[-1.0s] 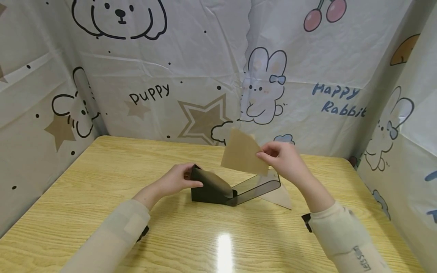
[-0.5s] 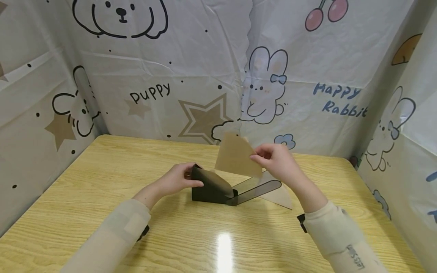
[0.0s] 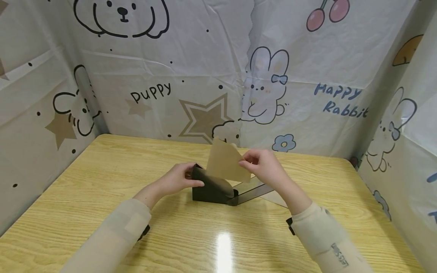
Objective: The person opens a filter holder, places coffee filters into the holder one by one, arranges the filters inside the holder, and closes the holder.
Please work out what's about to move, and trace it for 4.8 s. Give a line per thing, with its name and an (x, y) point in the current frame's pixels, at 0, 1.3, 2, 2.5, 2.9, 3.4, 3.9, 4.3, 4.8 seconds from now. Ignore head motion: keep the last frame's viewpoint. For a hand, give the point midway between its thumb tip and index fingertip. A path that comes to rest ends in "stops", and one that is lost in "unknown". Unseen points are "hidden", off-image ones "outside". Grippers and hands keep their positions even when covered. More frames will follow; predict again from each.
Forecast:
brown paper coffee filter: (226, 162) (215, 174) (214, 177) (214, 179) (214, 181) (216, 182) hidden hidden hidden
right hand: (234, 163) (221, 175) (219, 179) (218, 181) (219, 184) (223, 178) (268, 152) (274, 175) (278, 186)

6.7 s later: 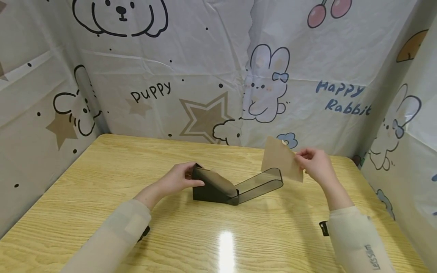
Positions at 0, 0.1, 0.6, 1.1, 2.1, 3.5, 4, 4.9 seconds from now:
brown paper coffee filter: (281, 161) (281, 159) (276, 145) (260, 143) (230, 156) (219, 164) (215, 172) (213, 179)
right hand: (289, 156) (289, 155) (289, 142) (273, 141) (243, 152) (230, 160) (226, 168) (222, 179)

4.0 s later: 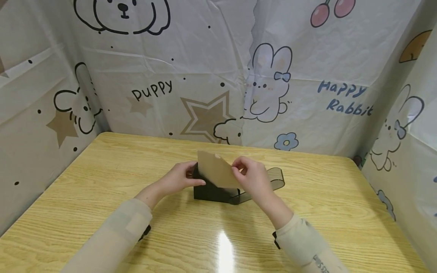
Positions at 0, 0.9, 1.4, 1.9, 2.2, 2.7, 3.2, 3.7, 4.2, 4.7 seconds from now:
brown paper coffee filter: (217, 171) (214, 179) (214, 180) (215, 181) (216, 181) (217, 182) hidden hidden hidden hidden
right hand: (228, 167) (223, 178) (223, 180) (221, 183) (222, 182) (245, 171) (254, 173) (239, 167) (227, 179) (222, 181)

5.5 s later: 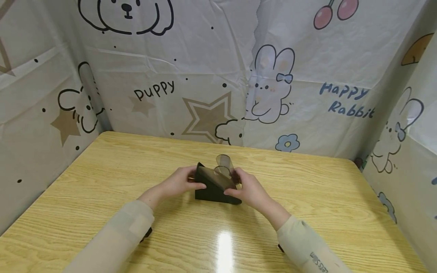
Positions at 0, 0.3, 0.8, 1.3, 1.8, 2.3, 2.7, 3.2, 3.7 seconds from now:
dark filter holder with translucent hinged lid: (216, 187) (216, 187) (216, 186) (215, 185) (215, 185) (215, 185) (215, 185) (217, 185) (230, 176)
left hand: (204, 179) (204, 179) (204, 179) (204, 178) (205, 178) (204, 179) (205, 179) (207, 178) (221, 170)
right hand: (221, 183) (220, 183) (219, 184) (218, 184) (217, 184) (217, 185) (216, 185) (218, 185) (233, 177)

